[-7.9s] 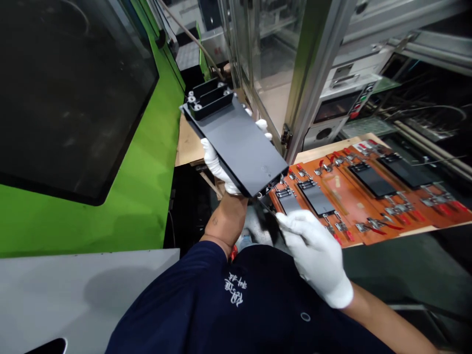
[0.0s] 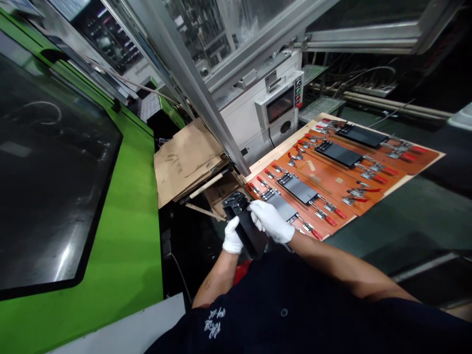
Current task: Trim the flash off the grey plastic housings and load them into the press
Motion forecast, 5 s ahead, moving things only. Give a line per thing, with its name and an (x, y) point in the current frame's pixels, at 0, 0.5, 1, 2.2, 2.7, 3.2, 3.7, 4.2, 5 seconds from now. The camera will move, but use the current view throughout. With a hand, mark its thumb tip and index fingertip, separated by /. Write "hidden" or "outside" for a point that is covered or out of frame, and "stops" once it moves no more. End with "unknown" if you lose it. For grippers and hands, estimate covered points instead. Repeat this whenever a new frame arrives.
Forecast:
grey plastic housing: (246, 225) (243, 221) hidden (266, 223) (275, 217) (278, 222) (281, 228) (280, 228) (278, 221)
thin metal trimming tool: (249, 207) (246, 207) (246, 214) (286, 203) (302, 201) (313, 209) (318, 217) (310, 217) (304, 205)
right hand: (246, 207)/(248, 217) (245, 210)/(245, 217) (251, 220)/(255, 232) (278, 204)/(279, 217) (297, 200)/(300, 203) (289, 212)/(299, 204) (300, 214)/(310, 208) (313, 224)/(308, 222) (307, 209)/(302, 216)

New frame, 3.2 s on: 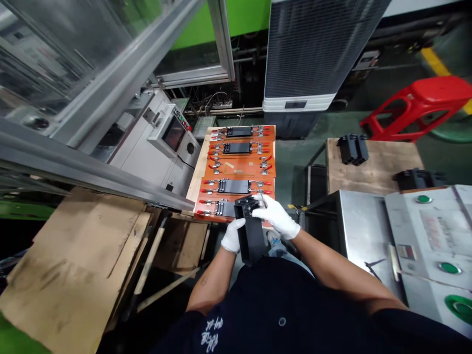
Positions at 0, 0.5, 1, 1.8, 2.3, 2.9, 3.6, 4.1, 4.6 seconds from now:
grey plastic housing: (250, 229) (256, 232) (255, 232) (250, 228) (251, 224) (251, 219) (301, 163) (367, 118) (442, 62)
thin metal trimming tool: (262, 198) (268, 200) (265, 205) (255, 199) (254, 194) (268, 190) hidden hidden hidden
left hand: (245, 221)/(251, 220) (256, 218)/(259, 210) (248, 204)/(269, 215) (244, 205)/(256, 213) (245, 204)/(253, 209) (251, 205)/(252, 201) unknown
right hand: (251, 214)/(251, 201) (258, 208)/(258, 198) (270, 208)/(266, 210) (258, 200)/(260, 209) (260, 198)/(256, 199) (251, 196)/(259, 197) (310, 162)/(299, 163) (381, 109)/(364, 120) (465, 51)/(432, 63)

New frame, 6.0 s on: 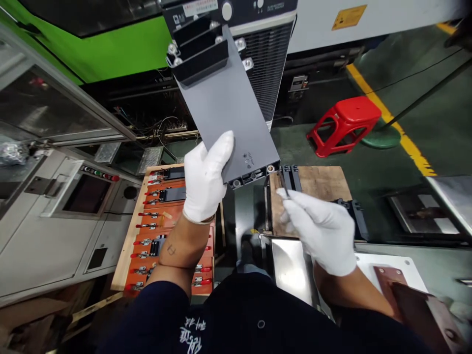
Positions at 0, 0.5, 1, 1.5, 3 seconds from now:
grey plastic housing: (225, 106) (209, 103) (211, 109) (213, 113) (202, 120)
thin metal trimming tool: (284, 185) (266, 191) (270, 187) (254, 205) (237, 207)
left hand: (228, 133)/(233, 133) (217, 138)/(224, 139) (215, 143)/(223, 139) (220, 141)/(226, 138) (216, 151)/(221, 144)
right hand: (286, 204)/(279, 191) (270, 210)/(258, 196) (271, 206)/(260, 190) (264, 220)/(251, 207) (244, 224)/(233, 221)

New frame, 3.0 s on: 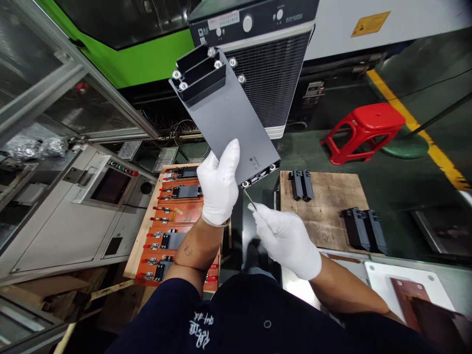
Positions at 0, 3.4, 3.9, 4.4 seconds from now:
grey plastic housing: (227, 118) hidden hidden outside
thin metal trimming tool: (251, 201) hidden (145, 351) hidden
left hand: (237, 145)/(241, 140) outside outside (147, 353)/(175, 317)

